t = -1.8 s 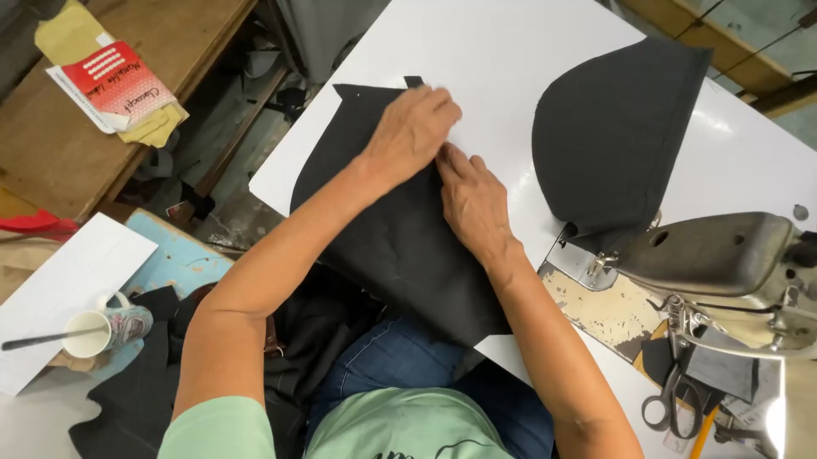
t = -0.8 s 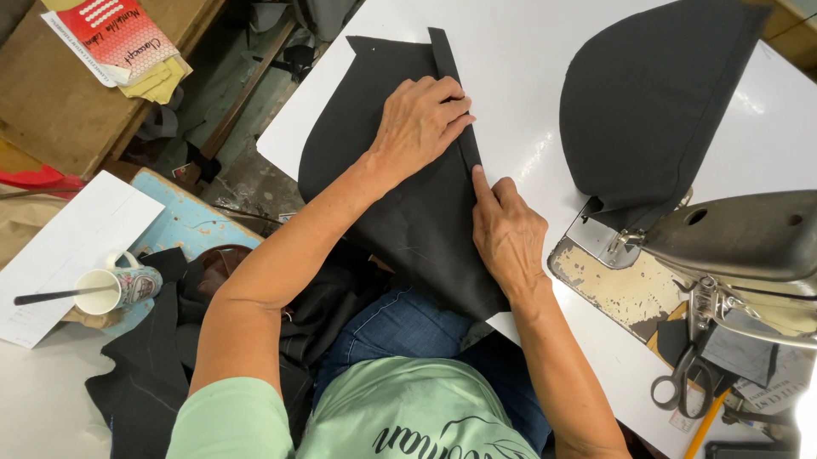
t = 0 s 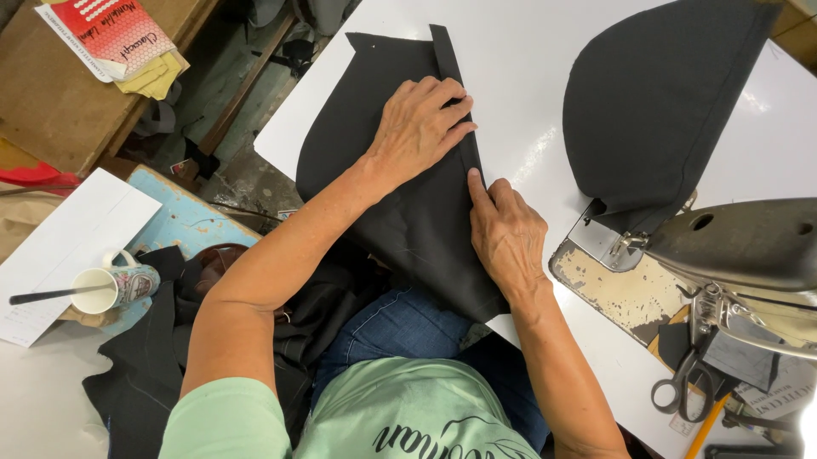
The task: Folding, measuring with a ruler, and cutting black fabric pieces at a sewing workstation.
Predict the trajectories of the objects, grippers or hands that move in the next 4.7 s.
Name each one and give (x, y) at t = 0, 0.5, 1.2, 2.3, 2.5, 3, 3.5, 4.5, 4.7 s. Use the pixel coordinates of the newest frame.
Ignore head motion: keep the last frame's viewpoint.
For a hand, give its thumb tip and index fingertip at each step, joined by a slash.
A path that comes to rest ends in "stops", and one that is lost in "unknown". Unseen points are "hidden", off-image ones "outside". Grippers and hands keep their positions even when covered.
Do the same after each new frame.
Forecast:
black fabric piece with folded hem: (401, 186) (400, 185) (403, 178) (399, 135) (397, 131) stops
left hand: (473, 122)/(465, 105) (484, 154)/(457, 111) (475, 119)/(466, 102) (471, 69)/(477, 75) (460, 94)/(471, 104) (482, 102)/(478, 106) (484, 116)/(477, 107) (490, 146)/(466, 112) (489, 132)/(470, 108)
right hand: (490, 199)/(476, 172) (488, 194)/(474, 172) (487, 195)/(475, 170) (487, 143)/(473, 124) (494, 148)/(473, 119) (490, 185)/(488, 159) (492, 190)/(486, 164) stops

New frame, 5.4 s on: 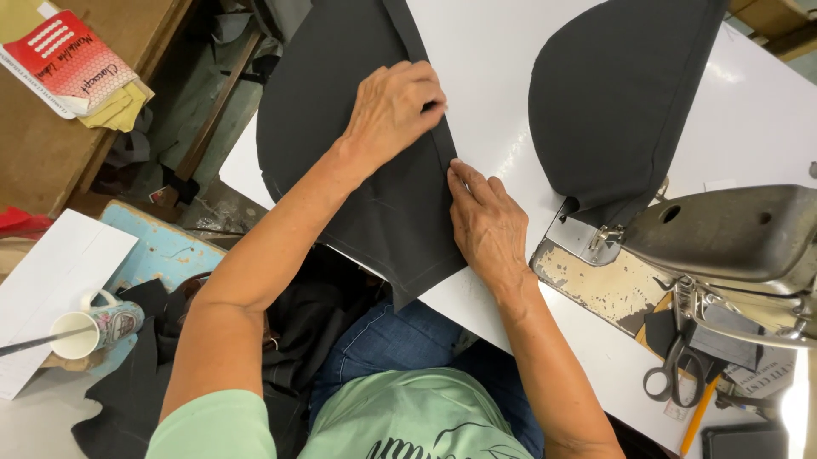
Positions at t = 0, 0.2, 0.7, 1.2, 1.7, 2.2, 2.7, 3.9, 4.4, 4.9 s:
black fabric piece with folded hem: (360, 140) (360, 138) (356, 151) (357, 150) (359, 147) (360, 147) (361, 144) (362, 161) stops
left hand: (439, 96)/(432, 110) (435, 88)/(430, 104) (448, 154)/(443, 163) (456, 158)/(447, 158) (456, 164)/(452, 165) (468, 190)/(455, 160) (457, 154)/(451, 152) (471, 196)/(462, 201) (469, 199)/(463, 198) (474, 222)/(467, 197)
right hand: (469, 194)/(451, 171) (468, 194)/(451, 172) (468, 224)/(472, 189) (484, 237)/(469, 211) (479, 239)/(467, 213) (478, 239)/(465, 216) (478, 239)/(467, 217) (481, 267)/(471, 251) stops

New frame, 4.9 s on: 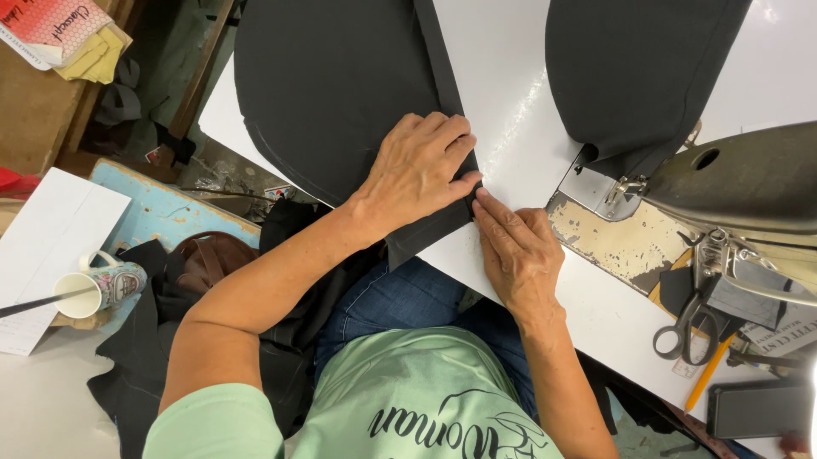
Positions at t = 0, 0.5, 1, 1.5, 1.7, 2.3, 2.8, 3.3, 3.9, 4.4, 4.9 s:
black fabric piece with folded hem: (354, 99) (357, 90) (356, 102) (355, 106) (355, 106) (356, 109) (358, 108) (358, 112) (434, 196) (456, 262) (478, 296)
left hand: (479, 173)/(471, 145) (482, 163)/(475, 139) (481, 164)/(473, 173) (476, 175)/(470, 179) (476, 174)/(471, 178) (484, 192)/(477, 173) (484, 188)/(478, 173) (487, 208)/(478, 178) (535, 254)/(534, 248) (509, 213)/(505, 199) (512, 271)/(502, 263)
right hand: (487, 219)/(474, 206) (486, 217)/(474, 205) (486, 217)/(476, 208) (492, 231)/(480, 223) (488, 230)/(477, 222) (487, 236)/(478, 228) (488, 236)/(477, 228) (501, 240)/(490, 230) (514, 242)/(511, 235) (526, 276)/(531, 263) (526, 303)/(523, 304)

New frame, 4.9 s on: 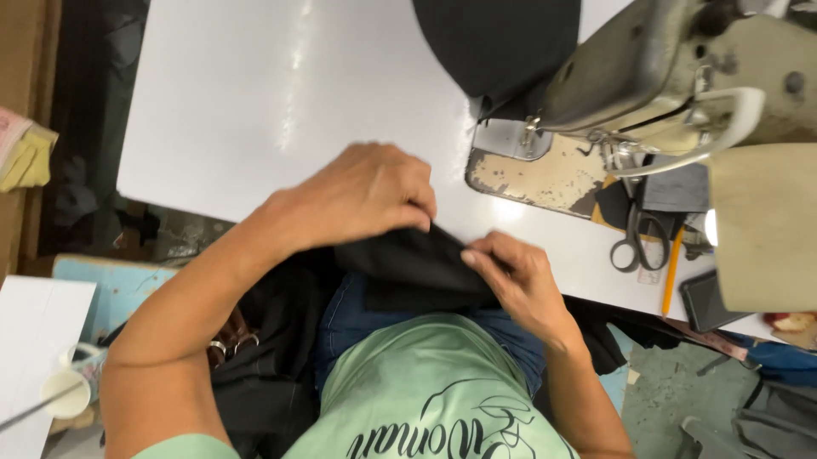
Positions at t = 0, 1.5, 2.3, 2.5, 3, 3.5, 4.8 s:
black fabric piece with folded hem: (415, 265) (484, 248) (482, 246) (483, 248) (486, 251) (477, 255) (477, 250)
left hand: (431, 230)/(421, 226) (508, 153)/(504, 153) (490, 133)/(498, 133) (490, 117)/(491, 127) (502, 124)/(500, 145) (506, 164)/(491, 169) (460, 190)/(511, 157)
right hand: (466, 258)/(465, 261) (531, 200)/(536, 202) (531, 196)/(534, 192) (533, 196)/(539, 200) (538, 209)/(537, 194) (537, 217)/(522, 196) (504, 215)/(499, 192)

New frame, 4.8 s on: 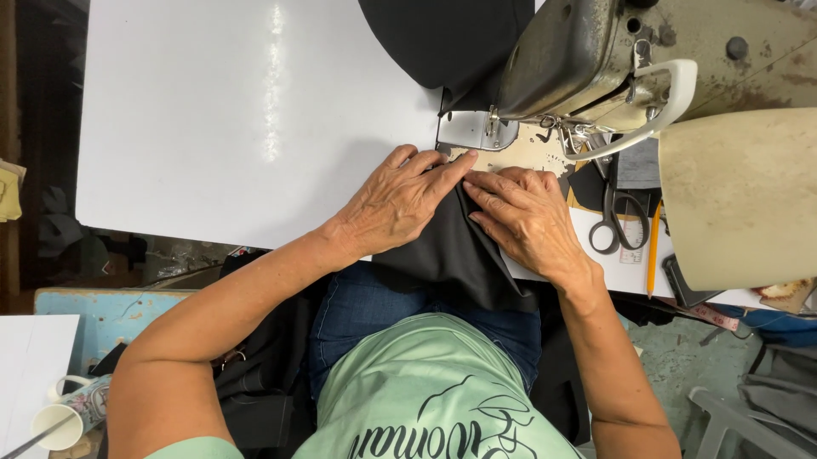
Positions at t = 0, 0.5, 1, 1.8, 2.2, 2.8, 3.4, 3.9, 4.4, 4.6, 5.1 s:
black fabric piece with folded hem: (449, 249) (454, 242) (455, 239) (452, 232) (454, 221) (453, 216) (452, 217) (445, 214) (446, 209) (443, 212) (441, 221)
left hand: (428, 188)/(472, 151) (442, 199)/(470, 180) (467, 190)/(488, 176) (460, 184)/(490, 160) (466, 169)/(495, 142) (467, 161)/(493, 136) (469, 162)/(492, 142) (470, 154)/(494, 133) (466, 153)/(491, 131) (469, 152)/(485, 139) (522, 198)/(506, 186)
right hand: (473, 211)/(465, 188) (481, 208)/(483, 182) (483, 197)/(490, 171) (489, 191)/(491, 154) (498, 174)/(497, 135) (498, 169)/(494, 130) (497, 170)/(492, 131) (496, 167)/(492, 131) (517, 181)/(517, 149) (506, 225)/(511, 203) (519, 238)/(526, 226)

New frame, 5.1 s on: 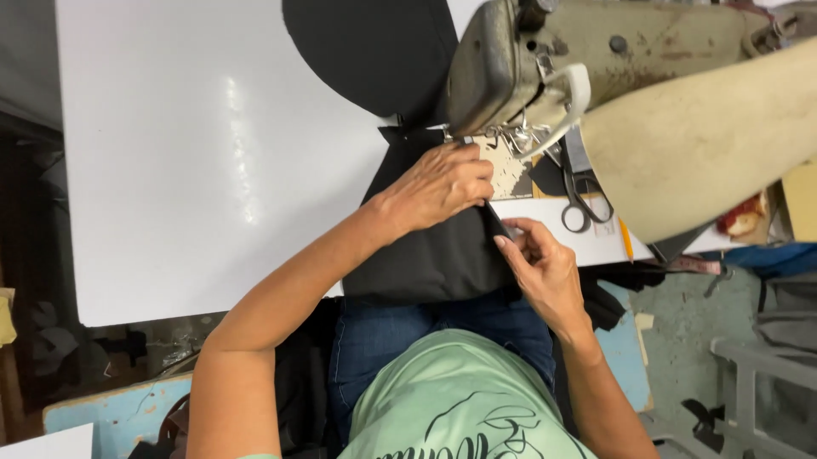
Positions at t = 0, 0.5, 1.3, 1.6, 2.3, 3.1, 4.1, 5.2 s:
black fabric piece with folded hem: (428, 242) (435, 246) (434, 250) (431, 249) (411, 242) (404, 235) (404, 233) (397, 189)
left hand: (493, 204)/(477, 197) (508, 224)/(493, 210) (512, 231)/(495, 218) (509, 224)/(488, 227) (448, 251)/(447, 203) (447, 254)/(472, 236) (441, 254)/(466, 235) (440, 192)/(458, 168)
right hand: (501, 240)/(505, 228) (514, 237)/(511, 248) (512, 240)/(511, 252) (504, 251)/(503, 244) (486, 274)/(482, 239) (473, 275)/(482, 237) (482, 170)/(450, 172) (480, 172)/(454, 170)

